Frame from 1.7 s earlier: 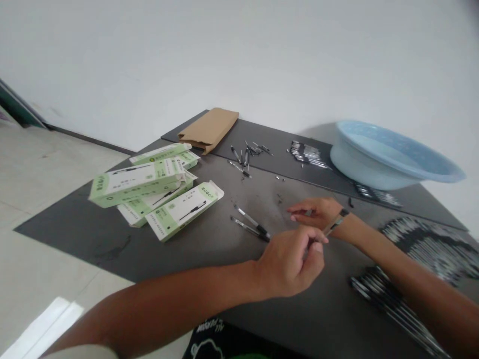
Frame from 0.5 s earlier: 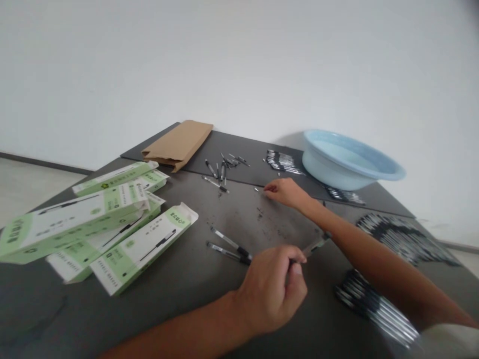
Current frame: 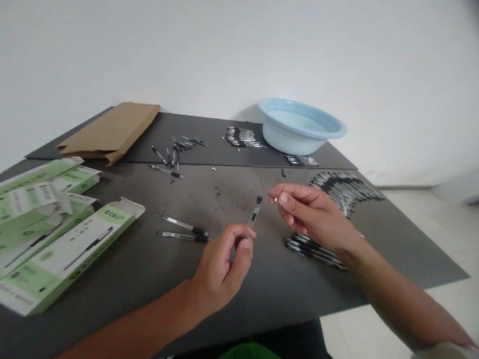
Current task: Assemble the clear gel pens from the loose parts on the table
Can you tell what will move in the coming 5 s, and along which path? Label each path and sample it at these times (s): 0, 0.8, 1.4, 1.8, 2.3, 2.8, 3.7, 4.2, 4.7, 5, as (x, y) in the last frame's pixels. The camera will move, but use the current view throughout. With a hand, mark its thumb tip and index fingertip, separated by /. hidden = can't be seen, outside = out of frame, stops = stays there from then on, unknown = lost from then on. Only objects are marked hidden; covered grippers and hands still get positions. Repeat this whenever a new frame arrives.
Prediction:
clear pen barrel with black grip: (253, 219) (239, 214) (242, 223) (241, 227) (256, 228) (242, 223) (229, 221) (257, 221) (255, 220) (254, 219)
silver cone pen tip: (275, 199) (268, 239) (271, 248) (263, 246) (285, 219) hidden hidden hidden hidden hidden
left hand: (247, 242)/(254, 237) (245, 213)/(245, 217) (253, 222)/(240, 224) (249, 224)/(242, 228) (246, 218)/(257, 228) (250, 233)/(245, 243) (265, 254)/(231, 239) (264, 236)/(258, 229) (256, 229)/(251, 231) (259, 229)/(250, 226)
right hand: (279, 198)/(264, 196) (268, 251)/(265, 245) (269, 252)/(266, 253) (267, 247)/(262, 247) (281, 218)/(278, 222) unknown

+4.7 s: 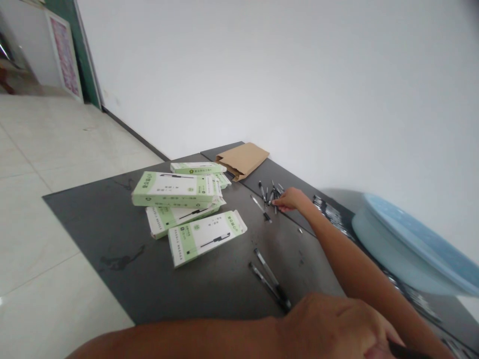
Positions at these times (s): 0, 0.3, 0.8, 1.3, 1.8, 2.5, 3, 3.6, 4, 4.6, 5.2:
clear pen barrel with black grip: (403, 351) (396, 345) (346, 296) outside outside outside outside outside outside outside (357, 353)
black gel ink refill: hidden hidden (390, 247) outside outside outside outside outside outside outside (377, 332)
left hand: outside outside/(384, 349) (383, 330)/(364, 332) outside outside outside outside outside outside outside outside
right hand: (273, 203)/(276, 203) (275, 200)/(278, 199) (384, 247)/(378, 260) outside outside outside outside outside outside outside (414, 323)/(397, 311)

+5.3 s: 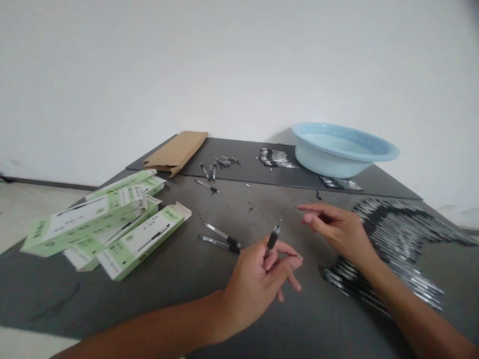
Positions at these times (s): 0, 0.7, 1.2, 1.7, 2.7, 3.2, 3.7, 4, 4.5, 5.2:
clear pen barrel with black grip: (269, 247) (255, 225) (287, 262) (288, 268) (293, 265) (294, 260) (291, 257) (292, 257) (292, 260) (297, 260)
silver cone pen tip: hidden hidden (313, 233) (320, 238) (313, 240) (302, 241) (303, 239) (299, 238) (300, 240) (311, 242)
black gel ink refill: (279, 223) (256, 197) (298, 240) hidden hidden hidden hidden hidden hidden hidden
left hand: (300, 260)/(292, 263) (293, 243)/(262, 248) (300, 270)/(296, 305) (283, 271)/(287, 331) (299, 273)/(296, 306) (300, 269)/(298, 295) (297, 267)/(293, 297) (298, 267)/(292, 296) (298, 268)/(294, 295) (304, 270)/(304, 293)
right hand: (302, 218)/(299, 211) (294, 254)/(288, 244) (315, 235)/(309, 229) (320, 247)/(318, 212) (309, 253)/(301, 231) (317, 248)/(291, 227) (313, 238)/(290, 233) (314, 247)/(300, 227) (321, 246)/(297, 227) (301, 260)/(300, 243)

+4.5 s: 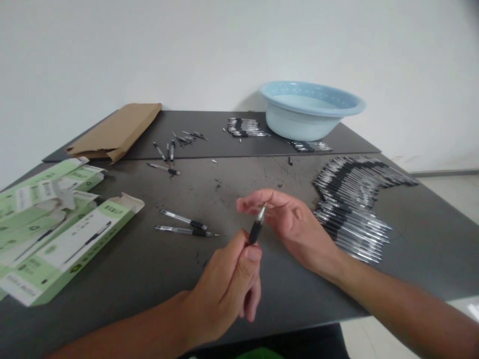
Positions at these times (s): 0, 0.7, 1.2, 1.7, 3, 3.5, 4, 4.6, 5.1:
clear pen barrel with black grip: (253, 236) (254, 238) (251, 234) (249, 235) (266, 219) (257, 218) (246, 217) (231, 215) (248, 229)
silver cone pen tip: (261, 213) (269, 215) (260, 214) (262, 215) (275, 197) (265, 196) (253, 196) (238, 195) (262, 209)
clear pen cap with black clip: hidden hidden hidden hidden (193, 138) (193, 138) (198, 137) (209, 124) (289, 188)
left hand: (256, 246)/(256, 272) (262, 247)/(268, 266) (258, 245)/(256, 269) (256, 244)/(263, 258) (264, 238)/(262, 232) unknown
right hand: (271, 221)/(248, 201) (251, 241)/(251, 220) (255, 215)/(246, 212) (253, 221)/(244, 217) (197, 156)/(202, 152) (198, 141)/(199, 137) (196, 137)/(198, 134) (209, 122)/(202, 118) (287, 189)/(286, 173)

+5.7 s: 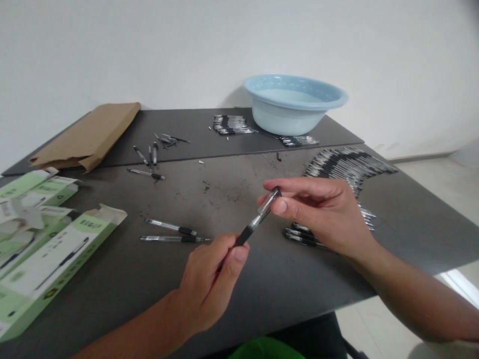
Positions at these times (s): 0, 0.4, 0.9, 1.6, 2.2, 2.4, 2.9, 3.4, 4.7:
clear pen barrel with black grip: (241, 239) (243, 239) (243, 236) (241, 238) (244, 233) (265, 169) (238, 132) hidden hidden
clear pen cap with black clip: (270, 200) (270, 200) (256, 214) (253, 216) (257, 210) (280, 129) hidden hidden hidden
left hand: (238, 250)/(248, 253) (239, 251)/(250, 255) (240, 248)/(248, 254) (240, 249)/(246, 259) (235, 248)/(251, 256) (226, 234)/(248, 236) (232, 240)/(250, 236) (247, 241)/(255, 234) (238, 233)/(249, 241)
right hand: (268, 208)/(264, 185) (268, 205)/(266, 184) (258, 222)/(251, 196) (249, 235)/(246, 189) (242, 241)/(231, 232) (265, 155)/(254, 161) (242, 136)/(243, 133) (239, 135)/(240, 131) (228, 143)/(229, 139)

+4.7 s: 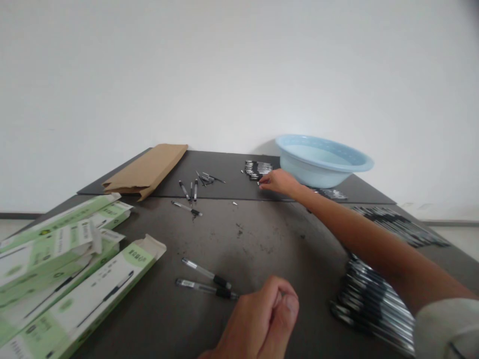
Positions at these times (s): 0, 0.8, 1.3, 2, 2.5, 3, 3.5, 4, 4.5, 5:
clear pen barrel with black grip: (186, 208) (186, 208) (189, 211) (283, 263) (270, 255) (296, 298) (290, 289) (294, 285) stops
left hand: (294, 297)/(299, 310) outside (333, 358)/outside (286, 271)/(274, 257) (275, 276)/(275, 259) (307, 311)/(295, 300) (303, 301)/(291, 296) stops
right hand: (262, 187)/(263, 183) (242, 205)/(238, 201) (194, 213)/(200, 209) (294, 262)/(298, 259) (249, 181)/(246, 189) (199, 206)/(195, 205) (195, 203)/(193, 203) (196, 206)/(193, 206) stops

